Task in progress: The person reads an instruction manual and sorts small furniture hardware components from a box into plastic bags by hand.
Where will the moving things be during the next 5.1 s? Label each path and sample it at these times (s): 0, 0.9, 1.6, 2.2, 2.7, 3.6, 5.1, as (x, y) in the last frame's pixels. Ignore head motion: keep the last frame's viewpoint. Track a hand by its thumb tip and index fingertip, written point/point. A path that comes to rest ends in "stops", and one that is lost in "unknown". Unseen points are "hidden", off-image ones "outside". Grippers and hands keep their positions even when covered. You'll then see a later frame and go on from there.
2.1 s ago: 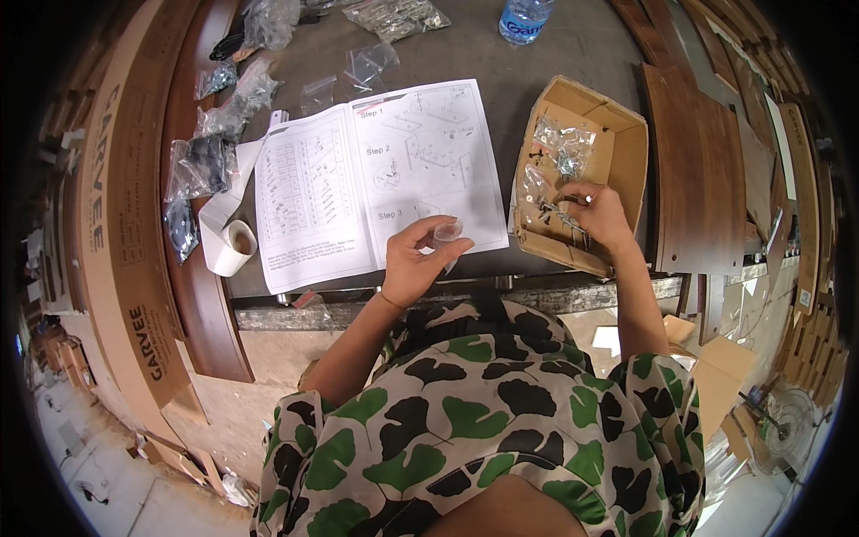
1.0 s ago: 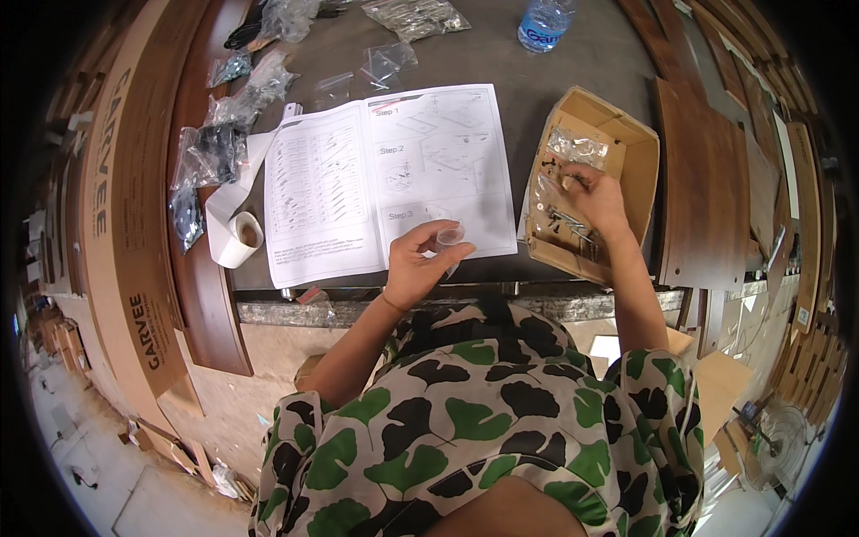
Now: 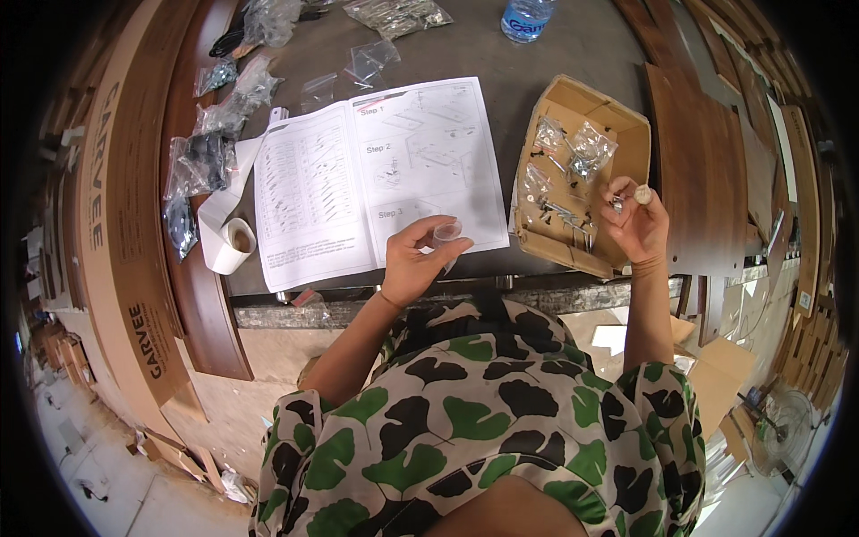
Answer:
small clear zip bag for cam locks: (447, 238) (442, 238) (459, 229) (490, 224) (491, 224) (478, 219) (422, 214)
handful of metal cam locks: (616, 203) hidden (601, 181) (519, 202) (499, 222) hidden hidden
left hand: (461, 246)/(454, 223) (456, 247)/(449, 222) (475, 240)/(465, 211) (510, 240)/(500, 204) (515, 241)/(501, 203) (502, 232)/(491, 192) (440, 220)/(430, 195)
right hand: (638, 185)/(619, 189) (610, 188)/(612, 191) (606, 173)/(584, 177) (543, 172)/(518, 174) (554, 176)/(529, 173) (633, 149)/(605, 132) (556, 157)/(554, 131)

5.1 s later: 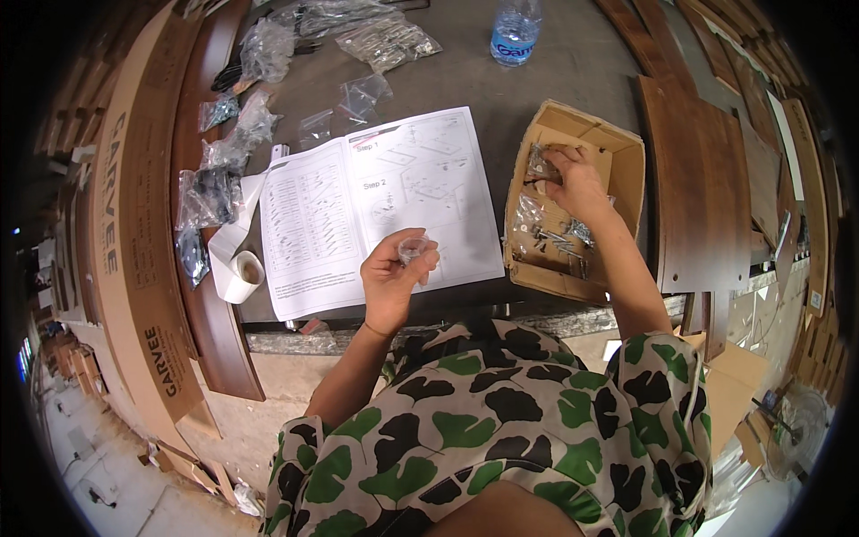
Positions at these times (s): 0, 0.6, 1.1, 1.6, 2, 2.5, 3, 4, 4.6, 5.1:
clear bag with white washers: (541, 161) (576, 165) hidden hidden hidden (574, 166) stops
crinkled clear plastic bag: (528, 211) (528, 211) (528, 211) (528, 211) (528, 211) (524, 221) (561, 180) stops
right hand: (551, 182)/(547, 156) (582, 169)/(579, 154) (570, 160)/(568, 155) (548, 151)/(546, 140) (567, 152)/(558, 159) (541, 201)/(540, 196) (544, 217)/(540, 205) (526, 247)/(523, 236) (560, 214)/(554, 218) (545, 245)/(540, 249)

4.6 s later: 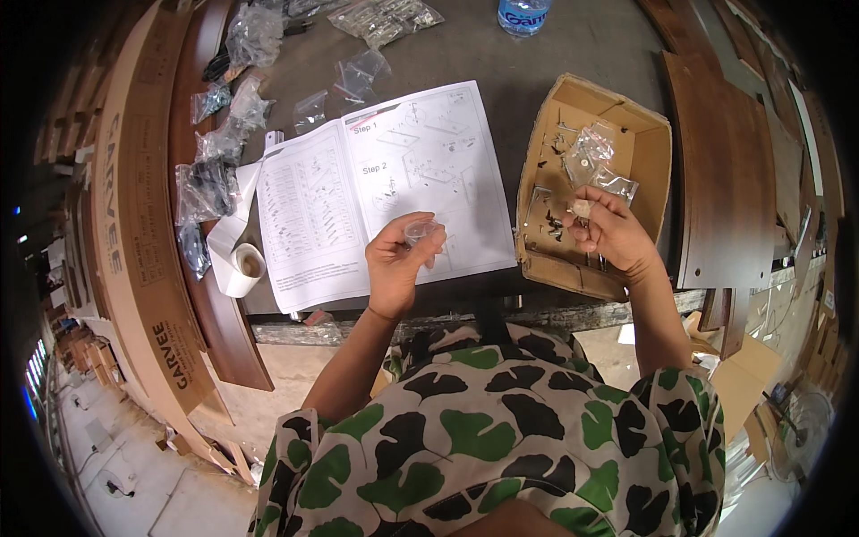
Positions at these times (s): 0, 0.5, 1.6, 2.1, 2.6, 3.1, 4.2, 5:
small clear zip bag for cam locks: (423, 234) (409, 236) (403, 227) (396, 230) (403, 242) (406, 235) (462, 256) (465, 270)
left hand: (435, 234)/(431, 215) (428, 239)/(417, 216) (415, 226)/(409, 210) (407, 230)/(402, 212) (417, 245)/(410, 224) (420, 239)/(414, 219) (487, 274)/(475, 237) (485, 284)/(474, 254)
right hand: (580, 199)/(573, 204) (562, 231)/(556, 235) (539, 244)/(530, 235) (650, 192)/(638, 186) (597, 238)/(601, 235) (627, 201)/(627, 199) (486, 238)/(495, 244) (489, 269)/(492, 274)

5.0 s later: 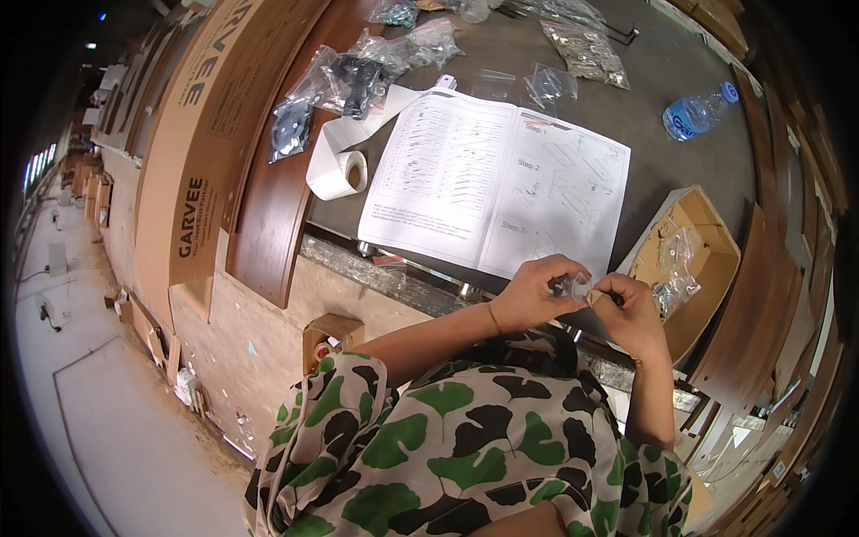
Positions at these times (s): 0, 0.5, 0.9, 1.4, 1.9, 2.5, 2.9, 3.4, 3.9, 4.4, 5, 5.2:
small clear zip bag for cam locks: (570, 287) (583, 281) (588, 279) (588, 276) (550, 260) (553, 246) (554, 238) (563, 233) (559, 236) (545, 247) (544, 256) (534, 255)
clear bag of silver screws: (675, 290) (675, 290) (675, 290) (675, 290) (667, 296) (680, 273) (681, 274) (689, 270) (688, 265) (672, 280) (674, 274) (662, 280)
crinkled clear plastic bag: (691, 246) (691, 246) (691, 246) (691, 246) (691, 246) (691, 246) (691, 246) (691, 246) (698, 226) (687, 254) (670, 292) (670, 292)
left hand: (580, 306)/(583, 278) (595, 301)/(598, 272) (602, 296)/(602, 267) (599, 296)/(603, 263) (563, 279)/(567, 250) (566, 266)/(568, 233) (566, 258)/(568, 233) (573, 254)/(575, 224) (571, 256)/(573, 227) (558, 265)/(559, 239) (555, 274)/(559, 248) (549, 272)/(550, 246)
right hand: (593, 295)/(592, 300) (659, 253)/(638, 251) (658, 268)/(637, 257) (650, 272)/(626, 245) (673, 312)/(676, 286) (669, 302)/(665, 295) (669, 310)/(667, 298) (668, 302)/(659, 280) (676, 283)/(671, 252) (684, 297)/(687, 284) (685, 279)/(706, 259) (684, 285)/(690, 272)

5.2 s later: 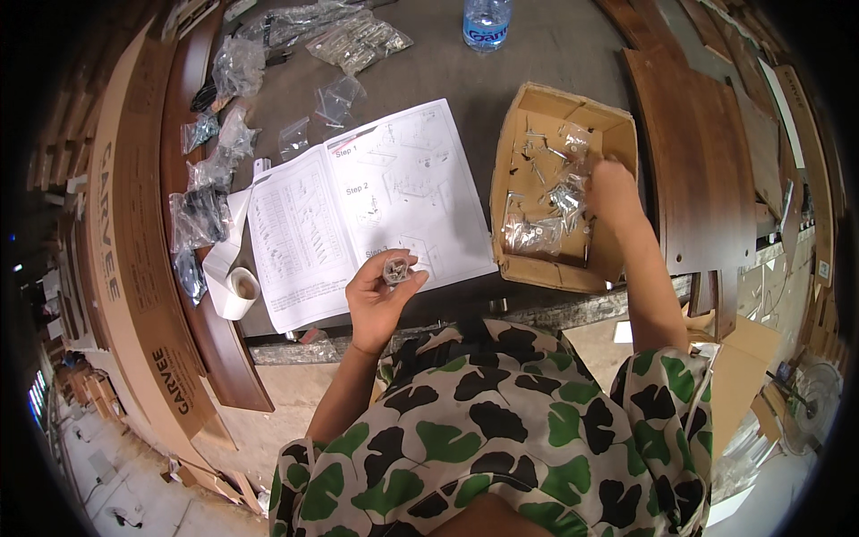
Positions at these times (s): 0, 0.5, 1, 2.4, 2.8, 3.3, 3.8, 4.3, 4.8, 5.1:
small clear zip bag for cam locks: (396, 273) (410, 262) (452, 262) (478, 290) (476, 282) (473, 284) (473, 293) (474, 296) (473, 291) (456, 310)
clear bag of silver screws: (569, 193) (552, 199) (537, 206) stops
left hand: (420, 278)/(406, 254) (435, 270)/(423, 245) (466, 279)/(458, 242) (500, 301)/(491, 268) (498, 304)/(486, 257) (458, 289)/(466, 265) (455, 294)/(457, 286) (461, 300)/(459, 285) (453, 300)/(452, 287) (439, 311)/(440, 302)
right hand: (594, 184)/(594, 167) (524, 229)/(521, 202) (472, 281)/(468, 256) (502, 285)/(513, 273) (496, 294)/(502, 275) (497, 283)/(492, 268) (494, 291)/(491, 284) (494, 287)/(493, 276) (485, 288)/(492, 274) (470, 300)/(472, 292)

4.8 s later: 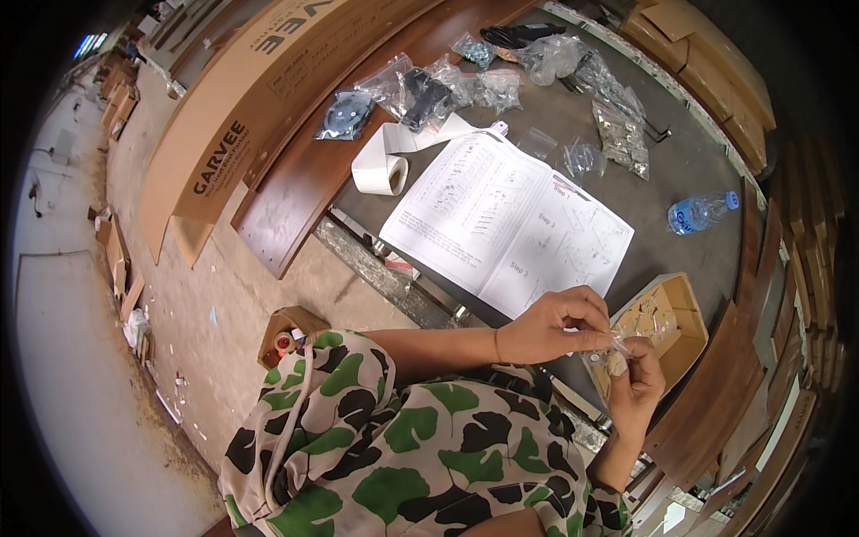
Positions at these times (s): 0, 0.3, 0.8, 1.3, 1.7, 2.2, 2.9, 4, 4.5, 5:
small clear zip bag for cam locks: (608, 350) (594, 352) (563, 366) (509, 326) (516, 295) (527, 298) (523, 307) (510, 319) (503, 325) (503, 325)
left hand: (599, 346)/(605, 338) (591, 344)/(598, 340) (556, 351)/(561, 351) (505, 314)/(512, 311) (510, 282)/(514, 284) (528, 281)/(534, 280) (524, 293)/(529, 291) (514, 309)/(539, 286) (510, 309)/(535, 287) (511, 316)/(538, 292)
right hand: (611, 354)/(619, 350) (600, 354)/(608, 350) (574, 366)/(581, 364) (523, 316)/(531, 323) (524, 287)/(535, 290) (548, 292)/(554, 296) (530, 306)/(534, 307) (525, 327)/(536, 305) (527, 327)/(529, 312) (520, 331)/(524, 312)

